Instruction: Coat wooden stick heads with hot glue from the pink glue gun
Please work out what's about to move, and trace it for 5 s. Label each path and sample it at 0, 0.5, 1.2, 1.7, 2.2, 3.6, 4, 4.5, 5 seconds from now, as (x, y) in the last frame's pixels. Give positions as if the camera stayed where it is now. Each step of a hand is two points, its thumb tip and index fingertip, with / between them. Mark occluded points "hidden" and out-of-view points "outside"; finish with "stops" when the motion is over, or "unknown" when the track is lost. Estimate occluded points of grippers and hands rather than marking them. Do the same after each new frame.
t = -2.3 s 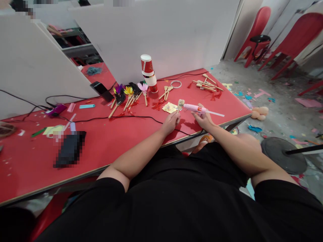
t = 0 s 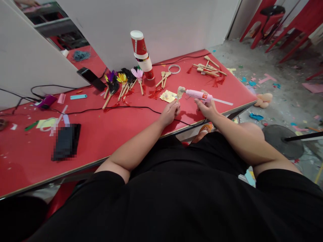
pink hot glue gun: (200, 96) (200, 99) (199, 97) (199, 97) (202, 99) (195, 102) (196, 101) (197, 101) (198, 99)
right hand: (193, 100)/(197, 99) (194, 102)/(199, 103) (191, 102)/(197, 100) (190, 101)/(198, 99) (192, 106)/(200, 104) (187, 108)/(197, 107) (186, 108)/(197, 106) (188, 106)/(197, 106) (189, 105)/(199, 105)

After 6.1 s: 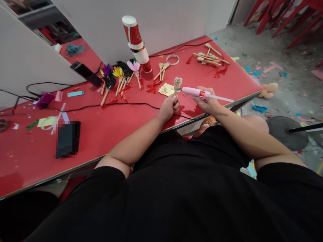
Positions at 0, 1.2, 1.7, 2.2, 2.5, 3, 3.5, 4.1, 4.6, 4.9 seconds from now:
right hand: (188, 99)/(198, 99) (187, 99)/(198, 98) (187, 99)/(198, 98) (187, 99)/(198, 97) (193, 95)/(196, 100) (190, 103)/(203, 101) (187, 104)/(197, 102) (191, 97)/(200, 96) stops

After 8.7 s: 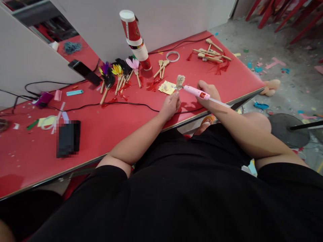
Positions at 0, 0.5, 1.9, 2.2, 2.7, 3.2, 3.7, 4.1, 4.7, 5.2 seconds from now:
pink hot glue gun: (197, 93) (198, 93) (200, 93) (200, 91) (202, 94) (202, 94) (202, 93) (202, 93) (203, 93) (205, 97)
wooden stick with flat head: (180, 84) (180, 85) (181, 85) (181, 84) (182, 86) (181, 86) (180, 86) (181, 86) (182, 87) (184, 89)

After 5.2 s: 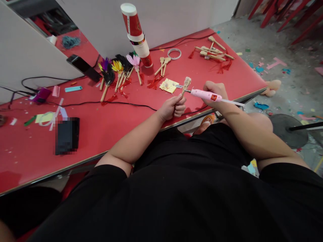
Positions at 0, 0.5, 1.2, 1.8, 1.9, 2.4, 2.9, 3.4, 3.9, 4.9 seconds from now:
left hand: (184, 90)/(175, 102) (183, 94)/(175, 104) (181, 96)/(175, 105) (182, 97)/(175, 106) (182, 97)/(175, 105) (183, 96)/(175, 105) (182, 95)/(175, 105) (182, 91)/(175, 104) (183, 87)/(176, 102) (188, 90)/(178, 102)
right hand: (197, 95)/(205, 94) (195, 92)/(206, 93) (194, 88)/(205, 92) (195, 86)/(207, 92) (195, 86)/(207, 92) (195, 86)/(206, 91) (193, 89)/(206, 92) (195, 93)/(205, 94) stops

